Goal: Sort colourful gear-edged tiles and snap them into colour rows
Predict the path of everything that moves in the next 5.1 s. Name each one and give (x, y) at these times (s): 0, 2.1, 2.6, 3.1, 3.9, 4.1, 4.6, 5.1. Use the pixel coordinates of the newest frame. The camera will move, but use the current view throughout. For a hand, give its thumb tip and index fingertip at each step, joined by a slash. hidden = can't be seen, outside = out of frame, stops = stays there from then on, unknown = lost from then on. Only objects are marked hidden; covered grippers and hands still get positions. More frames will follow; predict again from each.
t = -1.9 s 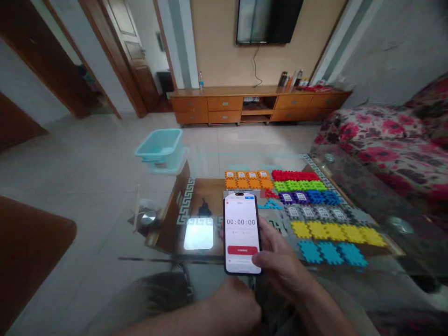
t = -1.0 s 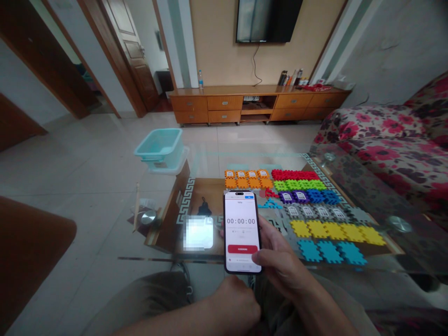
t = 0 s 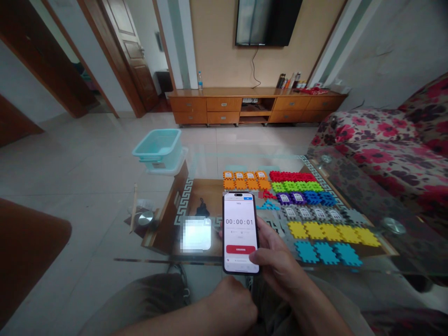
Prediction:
black smartphone: (240, 232) (248, 230) (246, 230) (245, 230) (245, 229) (246, 230) (244, 228) (252, 230)
thin wooden stick: (134, 207) hidden hidden (119, 220) (123, 208) (131, 211) hidden hidden
right hand: (252, 262)/(239, 213) (261, 250)/(246, 206) (255, 243)/(243, 207) (254, 242)/(243, 207) (254, 239)/(244, 207) (254, 239)/(242, 207) (255, 240)/(242, 207) (267, 253)/(250, 211)

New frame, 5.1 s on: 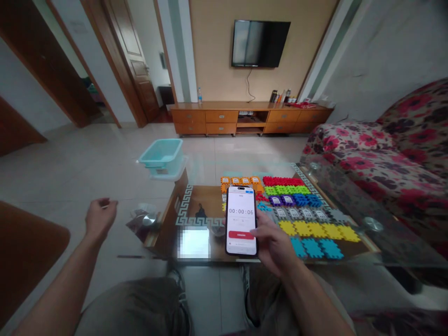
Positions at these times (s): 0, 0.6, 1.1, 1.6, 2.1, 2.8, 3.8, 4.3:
black smartphone: (242, 220) outside outside outside hidden hidden hidden hidden
heap of colourful gear-edged tiles: (286, 208) (286, 208) (286, 208) (286, 208) (283, 208) (278, 203) (263, 200) (266, 197)
left hand: (118, 201)/(110, 201) (192, 218)/(190, 212) (196, 220)/(193, 215) (213, 224)/(209, 219) (246, 226)/(240, 202) (236, 213)/(223, 197) (247, 225)/(243, 205) (238, 217)/(226, 196)
right hand: (252, 234)/(241, 205) outside unknown

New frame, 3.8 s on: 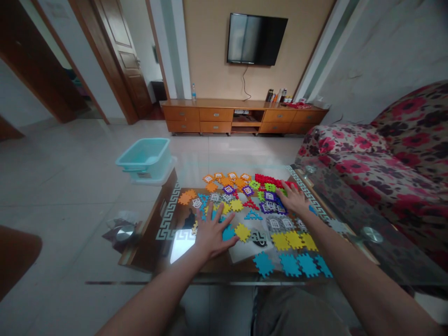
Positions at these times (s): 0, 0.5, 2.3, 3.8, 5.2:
heap of colourful gear-edged tiles: (258, 207) (260, 205) (235, 202) (220, 207) (209, 204)
left hand: (238, 238)/(235, 215) (229, 229)/(217, 203) (219, 219)/(217, 199) (286, 278)/(285, 249) (248, 252)/(243, 231)
right hand: (277, 189)/(284, 182) (209, 192)/(209, 190) unknown

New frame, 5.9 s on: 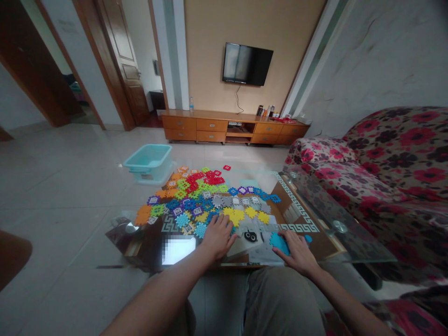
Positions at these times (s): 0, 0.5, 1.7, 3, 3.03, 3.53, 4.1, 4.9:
heap of colourful gear-edged tiles: (208, 201) (207, 199) (202, 204) (199, 201) stops
purple square tile: (251, 189) (251, 189) (247, 182) (237, 191) stops
yellow gear-edged tile: hidden hidden hidden (275, 222) (277, 223) (276, 213) (276, 205) (225, 208)
left hand: (237, 235)/(233, 224) (206, 205)/(200, 202) (190, 206)/(185, 196) (218, 230)/(217, 210) (220, 232)/(220, 212) (232, 238)/(232, 221) (232, 237)/(233, 222) (227, 209)/(223, 200)
right hand: (275, 248)/(276, 236) (227, 210)/(234, 201) (240, 181)/(244, 181) (242, 224)/(246, 208) (242, 222)/(246, 209) (264, 216)/(265, 206) (271, 205)/(274, 204) (228, 205)/(225, 207)

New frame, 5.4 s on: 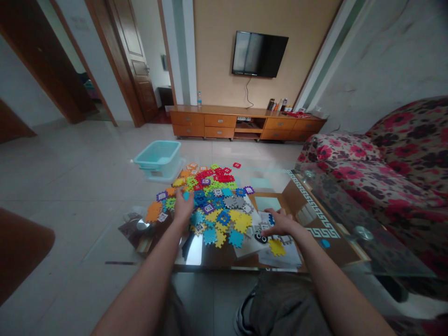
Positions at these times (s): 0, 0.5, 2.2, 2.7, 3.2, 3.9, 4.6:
yellow gear-edged tile: (208, 194) (181, 180) stops
blue gear-edged tile: (272, 219) (268, 216) (226, 212) (199, 199) (175, 188) hidden hidden
yellow gear-edged tile: (277, 247) (277, 247) hidden (278, 249) (271, 238) (262, 225) hidden
right hand: (264, 234)/(266, 212) (261, 231)/(265, 217) (225, 231)/(223, 201) (272, 248)/(276, 218) (269, 240)/(273, 226) (261, 234)/(261, 223) (231, 197)/(229, 199)

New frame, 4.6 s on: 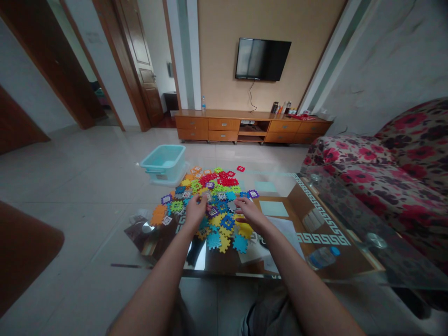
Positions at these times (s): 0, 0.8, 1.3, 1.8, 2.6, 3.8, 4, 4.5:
yellow gear-edged tile: hidden (246, 226) (254, 219) (238, 215) (233, 216) hidden hidden hidden
left hand: (209, 195)/(209, 199) (211, 201)/(208, 198) (225, 208)/(223, 205) (233, 207)/(238, 213) (232, 209)/(236, 213) (224, 233)/(219, 218) (222, 256)/(220, 228) (216, 251)/(218, 233)
right hand: (235, 201)/(234, 203) (242, 234)/(246, 215) (254, 224)/(254, 217) (237, 216)/(237, 210) (234, 217)/(232, 204) (261, 241)/(256, 221) (256, 237)/(253, 218) (234, 225)/(233, 217)

